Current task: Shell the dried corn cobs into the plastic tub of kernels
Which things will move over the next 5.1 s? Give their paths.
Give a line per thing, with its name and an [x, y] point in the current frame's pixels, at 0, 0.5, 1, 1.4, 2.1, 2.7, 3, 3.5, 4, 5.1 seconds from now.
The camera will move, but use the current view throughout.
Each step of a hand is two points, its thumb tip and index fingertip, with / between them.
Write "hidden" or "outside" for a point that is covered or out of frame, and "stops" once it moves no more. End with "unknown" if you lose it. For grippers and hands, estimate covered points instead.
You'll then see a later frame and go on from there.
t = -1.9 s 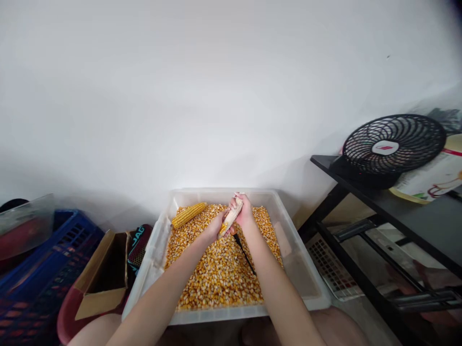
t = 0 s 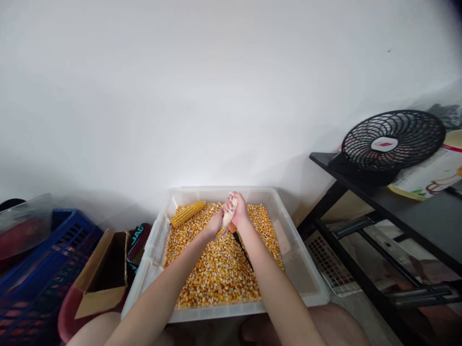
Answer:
pale, mostly shelled corn cob: [229, 215] [233, 212] [228, 217] [233, 211] [235, 206] [239, 207] [246, 209] [247, 210] [252, 210] [258, 211]
left hand: [224, 207]/[230, 218] [227, 205]/[226, 221] [223, 207]/[228, 222] [225, 208]/[228, 225] [225, 205]/[221, 208] [229, 207]/[228, 206] [234, 208]/[233, 213] [231, 209]/[230, 232] [238, 217]/[236, 228] [246, 220]/[241, 235]
right hand: [232, 194]/[235, 202] [244, 192]/[244, 198] [239, 193]/[238, 200] [242, 193]/[241, 200] [256, 199]/[250, 204] [259, 201]/[254, 204] [263, 197]/[259, 201] [263, 195]/[260, 200] [268, 193]/[264, 199] [275, 192]/[271, 199]

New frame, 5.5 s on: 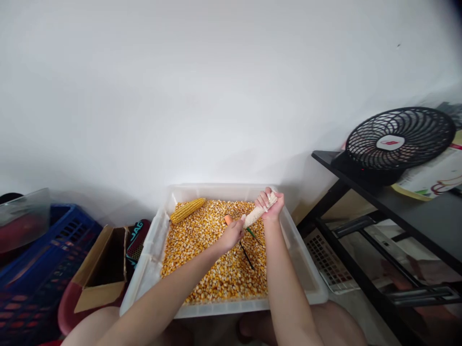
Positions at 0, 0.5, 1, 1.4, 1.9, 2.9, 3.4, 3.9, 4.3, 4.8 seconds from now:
pale, mostly shelled corn cob: [259, 210] [230, 197] [210, 216] [212, 220] [215, 222] [220, 213] [220, 214] stops
left hand: [244, 216]/[242, 232] [210, 192]/[212, 196] [206, 185]/[211, 186] [208, 192]/[218, 196] [213, 194]/[214, 198] [207, 200]/[208, 204] [206, 204]/[205, 212] stops
right hand: [275, 191]/[272, 198] [245, 195]/[239, 196] [204, 232]/[208, 236] [205, 239]/[207, 237] [217, 236]/[212, 234] [226, 227]/[227, 226] [227, 228]/[229, 230] stops

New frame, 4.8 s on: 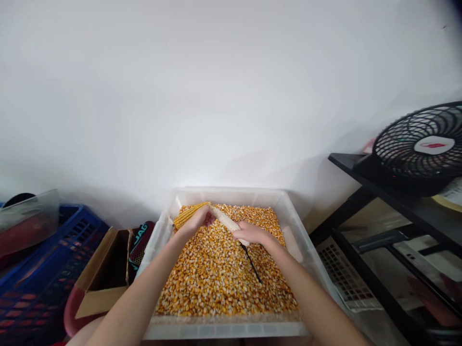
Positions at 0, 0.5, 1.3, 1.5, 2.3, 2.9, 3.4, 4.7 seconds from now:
pale, mostly shelled corn cob: [227, 223] [230, 219] [228, 219] [229, 220] [227, 221] [233, 215] [231, 218] [228, 209]
left hand: [212, 211]/[212, 221] [207, 206]/[210, 217] [207, 205]/[211, 216] [207, 206]/[211, 216] [210, 211]/[212, 222] [210, 210]/[216, 215] [213, 207]/[216, 216] [210, 206]/[215, 211]
right hand: [235, 238]/[233, 236] [232, 224]/[235, 230] [229, 226]/[233, 231] [229, 226]/[232, 230] [229, 233]/[235, 234] [234, 223]/[236, 227] [231, 224]/[237, 230] [238, 217]/[237, 210]

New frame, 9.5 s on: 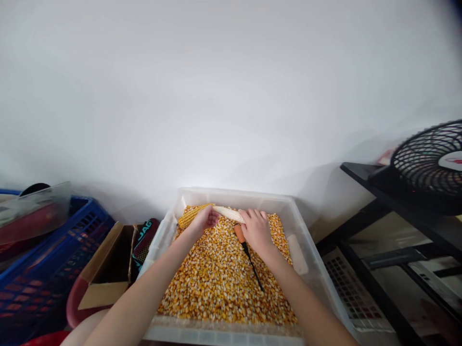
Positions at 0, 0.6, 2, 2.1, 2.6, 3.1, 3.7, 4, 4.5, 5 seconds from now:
left hand: [214, 210]/[218, 216] [213, 211]/[214, 216] [218, 207]/[226, 211] [218, 208]/[225, 210] [218, 207]/[224, 209] [217, 207]/[224, 209] [216, 208]/[218, 212] [216, 209]/[217, 214] stops

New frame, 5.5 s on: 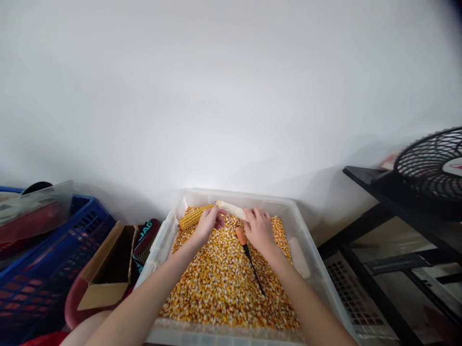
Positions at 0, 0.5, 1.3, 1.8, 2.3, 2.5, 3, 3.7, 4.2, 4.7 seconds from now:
pale, mostly shelled corn cob: [234, 210] [232, 213] [230, 217] [214, 225] [215, 229] [213, 230] [217, 239] [217, 240] [221, 235] [216, 237]
left hand: [219, 211]/[225, 215] [217, 212]/[221, 218] [232, 212]/[231, 210] [219, 200]/[225, 202] [217, 200]/[226, 208] [217, 201]/[226, 214] [229, 209]/[232, 230] [231, 212]/[230, 235] [237, 222]/[228, 236] [234, 215]/[226, 230]
right hand: [248, 220]/[243, 212] [245, 223]/[240, 213] [233, 230]/[232, 224] [260, 252]/[263, 255] [261, 248]/[260, 250] [248, 216]/[247, 219] [255, 210]/[253, 214] [249, 212]/[250, 219] [247, 214]/[246, 221] [256, 210]/[253, 217]

